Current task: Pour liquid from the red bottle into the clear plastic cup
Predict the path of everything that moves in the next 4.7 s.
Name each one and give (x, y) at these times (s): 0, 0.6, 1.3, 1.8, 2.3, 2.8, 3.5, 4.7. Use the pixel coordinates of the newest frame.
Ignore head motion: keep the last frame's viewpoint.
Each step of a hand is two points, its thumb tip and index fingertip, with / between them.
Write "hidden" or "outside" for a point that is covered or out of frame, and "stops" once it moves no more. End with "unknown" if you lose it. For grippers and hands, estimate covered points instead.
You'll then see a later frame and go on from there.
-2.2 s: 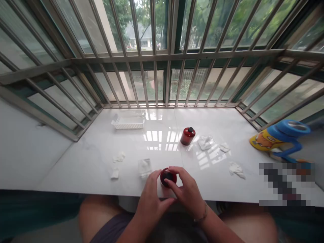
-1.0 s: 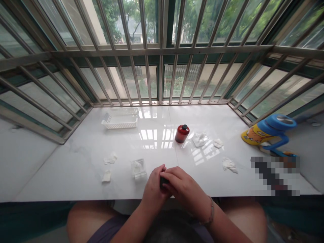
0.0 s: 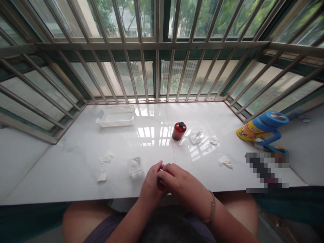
red bottle: (162, 180) (162, 177) (162, 178) (171, 152) stops
black bottle cap: (160, 179) (205, 156) stops
clear square plastic cup: (135, 167) (135, 167) (133, 166) (141, 176) (163, 188) (162, 183) stops
twisted white tissue: (134, 165) (133, 166) (133, 166) (141, 176) hidden hidden (164, 180) (165, 181)
left hand: (167, 181)/(161, 163) (153, 188)/(142, 172) (139, 170)/(131, 157) (147, 182)/(138, 168) (162, 197)/(164, 180) (163, 187)/(160, 174) (167, 190)/(161, 173) (167, 190)/(161, 173)
right hand: (166, 182)/(156, 180) (204, 158)/(205, 158) (160, 196)/(163, 166) (167, 159)/(174, 142) (160, 192)/(162, 180) (162, 185)/(164, 179) (172, 183)/(173, 165) (179, 185)/(177, 170)

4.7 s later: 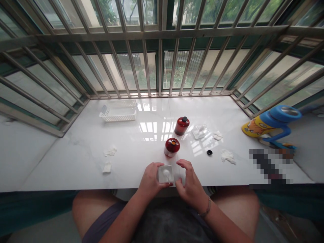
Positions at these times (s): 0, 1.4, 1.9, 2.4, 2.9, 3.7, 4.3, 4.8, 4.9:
twisted white tissue: (167, 174) (175, 175) (174, 177) (173, 180) (174, 185) (186, 183) (227, 141) (223, 140) (228, 141)
left hand: (168, 182)/(163, 167) (168, 183)/(163, 167) (168, 182)/(163, 167) (167, 181)/(163, 167) (165, 181)/(163, 167) (171, 181)/(163, 166) (153, 186)/(151, 173) (149, 188)/(155, 186) (151, 187)/(155, 184)
right hand: (181, 179)/(179, 164) (177, 180)/(186, 164) (176, 180)/(182, 165) (176, 182)/(178, 170) (177, 186)/(178, 179) (186, 184)/(189, 176) (227, 142)/(229, 140) (226, 142)/(226, 141) (220, 148)/(220, 147)

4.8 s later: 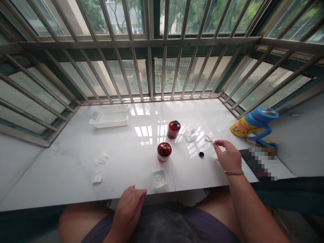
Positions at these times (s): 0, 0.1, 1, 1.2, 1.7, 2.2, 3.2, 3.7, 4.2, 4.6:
red bottle: (164, 151) (164, 151) (164, 151) (164, 151) (164, 151) (164, 151) (164, 151) (164, 151) (155, 158) (152, 169)
clear square plastic cup: (159, 180) (159, 180) (159, 180) (159, 181) (160, 182) (163, 180) (162, 179) (173, 175) (183, 167) (184, 167)
left hand: (141, 196)/(147, 193) (143, 194)/(148, 191) (157, 189)/(152, 173) (160, 192)/(154, 173) (164, 193)/(156, 172) (173, 189)/(162, 166) (170, 192)/(159, 166) (165, 158)/(163, 141) (162, 163)/(159, 150) (160, 174)/(152, 159)
right hand: (215, 144)/(216, 142) (210, 150)/(210, 149) (161, 190)/(162, 171) (160, 190)/(163, 172) (161, 186)/(164, 172) (161, 185)/(165, 172) (160, 186)/(164, 172) (168, 179)/(177, 168) (175, 174)/(190, 156) (178, 172)/(185, 154)

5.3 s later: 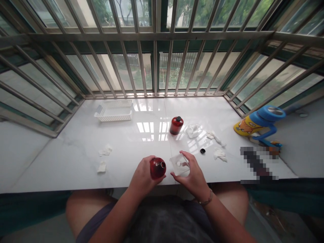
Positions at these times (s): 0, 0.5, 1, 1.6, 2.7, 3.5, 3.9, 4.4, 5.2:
clear square plastic cup: (180, 165) (176, 165) (174, 164) (173, 164) stops
left hand: (162, 175)/(155, 158) (164, 180)/(159, 159) stops
right hand: (174, 172)/(181, 152) (174, 171)/(177, 152) (177, 170)/(174, 152) (177, 170)/(173, 151) (178, 168)/(169, 151) stops

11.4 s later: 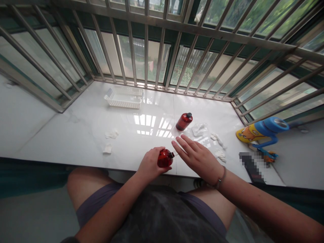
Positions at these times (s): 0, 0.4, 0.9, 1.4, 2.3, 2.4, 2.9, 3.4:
right hand: (185, 152)/(172, 144) (184, 152)/(173, 144) (184, 152)/(172, 144) (183, 151)/(171, 144) (182, 152)/(170, 144) (183, 152)/(170, 144) (185, 159)/(182, 148) (184, 161)/(192, 148)

